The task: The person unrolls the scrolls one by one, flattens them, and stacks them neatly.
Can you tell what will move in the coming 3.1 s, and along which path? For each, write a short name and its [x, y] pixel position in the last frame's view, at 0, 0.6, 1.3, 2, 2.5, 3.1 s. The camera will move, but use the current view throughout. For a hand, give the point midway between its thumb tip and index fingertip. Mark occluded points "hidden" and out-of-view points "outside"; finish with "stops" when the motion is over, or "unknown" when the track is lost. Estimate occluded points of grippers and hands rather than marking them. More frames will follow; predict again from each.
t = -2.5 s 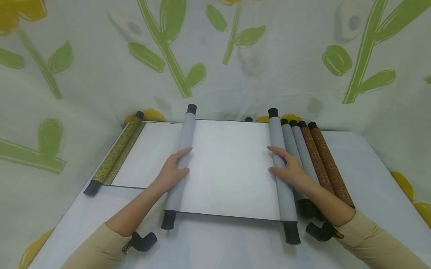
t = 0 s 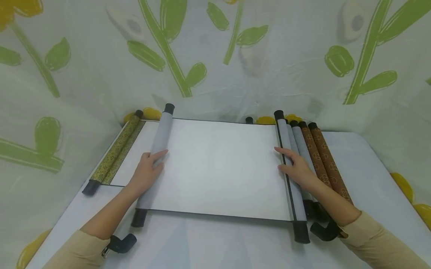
grey scroll with black end caps: [222, 166] [220, 166] [214, 168] [210, 166] [209, 163] hidden
left hand: [161, 157] [158, 159] [148, 157] [135, 152] [133, 151] unknown

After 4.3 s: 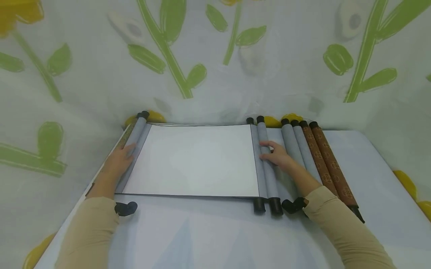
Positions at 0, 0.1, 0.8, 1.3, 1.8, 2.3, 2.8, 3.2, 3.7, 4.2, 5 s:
left hand: [131, 150] [131, 150] [133, 145] [142, 146] [159, 151] [179, 153] [205, 155] [223, 158] [248, 164] [272, 161] [299, 164]
right hand: [260, 150] [260, 151] [264, 148] [270, 151] [278, 158] [295, 163] [303, 166] [305, 165] [303, 166] [303, 165] [300, 160]

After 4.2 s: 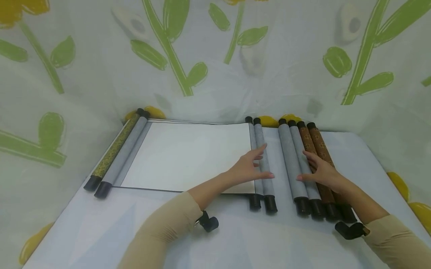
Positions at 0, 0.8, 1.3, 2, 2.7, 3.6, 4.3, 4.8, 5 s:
grey scroll with black end caps: [297, 161] [297, 161] [297, 161] [294, 162] [291, 163] [270, 164] [254, 162] [251, 162] [250, 162]
left hand: [269, 159] [296, 163] [300, 167] [300, 170] [303, 172] [282, 170] [259, 163] [253, 160] [252, 160]
right hand: [300, 164] [297, 160] [296, 160] [293, 162] [291, 162] [266, 159] [253, 154] stops

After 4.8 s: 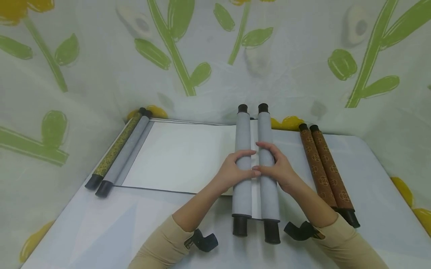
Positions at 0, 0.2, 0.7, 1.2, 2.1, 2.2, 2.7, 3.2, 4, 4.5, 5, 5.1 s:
grey scroll with black end caps: [255, 164] [254, 164] [252, 164] [249, 164] [248, 164] stops
left hand: [256, 161] [255, 162] [244, 161] [240, 161] [234, 159] [233, 158] [232, 158] [223, 155] [217, 155] [219, 156] [213, 155] [211, 155]
right hand: [255, 156] [253, 156] [260, 156] [256, 156] [259, 154] [262, 154] [262, 154] [267, 153] [271, 152] [269, 153] [274, 153] [275, 153]

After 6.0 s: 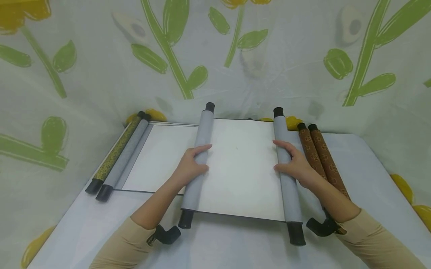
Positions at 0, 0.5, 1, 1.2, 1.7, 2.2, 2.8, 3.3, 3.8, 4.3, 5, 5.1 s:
left hand: [207, 157] [203, 157] [204, 157] [201, 157] [203, 158] [202, 158] [196, 156] [198, 158] [192, 157] [195, 158] [187, 156] [187, 155]
right hand: [275, 155] [277, 153] [276, 154] [279, 154] [277, 154] [277, 155] [286, 154] [282, 155] [288, 154] [286, 154] [290, 154] [291, 153]

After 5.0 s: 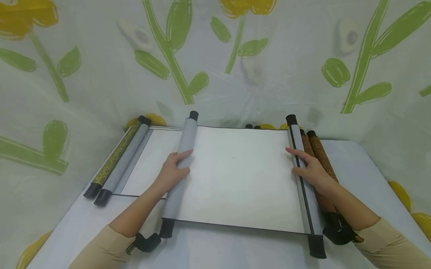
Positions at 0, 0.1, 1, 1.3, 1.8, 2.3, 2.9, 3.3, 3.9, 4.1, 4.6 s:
left hand: [187, 160] [187, 160] [186, 160] [187, 161] [188, 161] [182, 160] [184, 160] [179, 159] [180, 160] [176, 159] [176, 159]
right hand: [290, 159] [290, 159] [292, 158] [293, 158] [291, 159] [296, 156] [294, 158] [298, 156] stops

